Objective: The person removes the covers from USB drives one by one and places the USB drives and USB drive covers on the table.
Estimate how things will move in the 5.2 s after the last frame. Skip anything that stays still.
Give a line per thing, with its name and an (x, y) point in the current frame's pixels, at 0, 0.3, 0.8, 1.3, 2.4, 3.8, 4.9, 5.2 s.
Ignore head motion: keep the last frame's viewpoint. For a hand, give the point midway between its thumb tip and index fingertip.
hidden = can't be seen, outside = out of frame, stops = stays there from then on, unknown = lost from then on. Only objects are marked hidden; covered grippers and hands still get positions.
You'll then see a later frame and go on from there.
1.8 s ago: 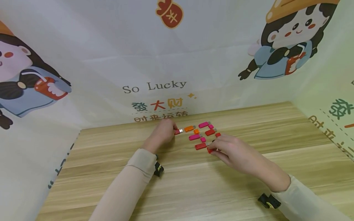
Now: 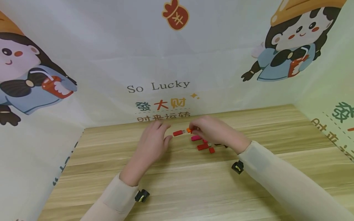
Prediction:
red USB cover: (195, 128) (191, 131) (187, 134) stops
blue USB drive: (157, 157) (157, 157) (157, 157) (157, 157) (157, 157) (154, 157) (159, 151) (165, 147)
blue USB cover: hidden hidden hidden hidden (159, 156) (158, 156) (163, 150) (170, 146)
left hand: (167, 129) (163, 136) (158, 144) (156, 147) (153, 147) (150, 156) (155, 150) (161, 146)
right hand: (186, 131) (183, 132) (180, 133) (180, 133) (180, 131) (200, 143) (205, 143) (203, 140)

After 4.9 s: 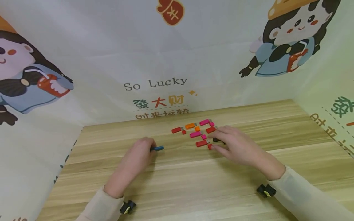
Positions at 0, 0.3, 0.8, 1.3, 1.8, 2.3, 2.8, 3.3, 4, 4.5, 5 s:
blue USB drive: (157, 149) (163, 145) (177, 140) (188, 138) (191, 136) stops
blue USB cover: (161, 148) (168, 144) (182, 139) (194, 138) (198, 135) stops
left hand: (153, 148) (159, 144) (172, 139) (182, 137) (186, 135) (188, 134) stops
right hand: (203, 140) (201, 137) (195, 136) (190, 135) stops

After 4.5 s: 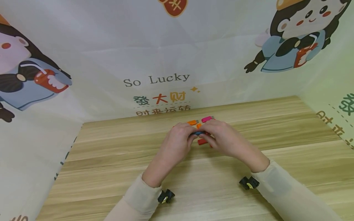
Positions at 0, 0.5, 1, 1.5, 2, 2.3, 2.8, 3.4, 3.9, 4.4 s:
blue USB drive: (196, 133) (196, 133) (195, 133) (194, 132) (193, 132) (191, 132) (185, 131) (181, 130) stops
blue USB cover: (201, 133) (201, 132) (201, 133) (203, 132) (203, 131) (203, 131) (207, 133) (210, 138) (214, 140) (215, 142)
left hand: (193, 132) (192, 132) (192, 132) (190, 132) (190, 132) (188, 132) (182, 131) (176, 130) stops
right hand: (193, 134) (193, 133) (193, 133) (194, 133) (194, 132) (195, 132) (197, 134) (201, 138) (204, 140) (206, 142)

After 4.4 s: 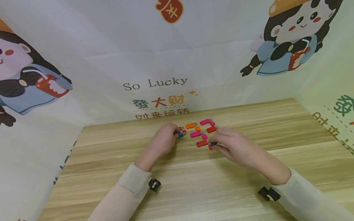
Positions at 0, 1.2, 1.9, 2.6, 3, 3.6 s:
blue USB cover: (213, 144) (213, 145) (211, 145) (201, 139) (195, 139) (189, 138)
left hand: (175, 132) (176, 134) (176, 133) (172, 133) (168, 136) (162, 142)
right hand: (204, 143) (204, 145) (202, 144) (193, 141) (188, 138) (183, 138)

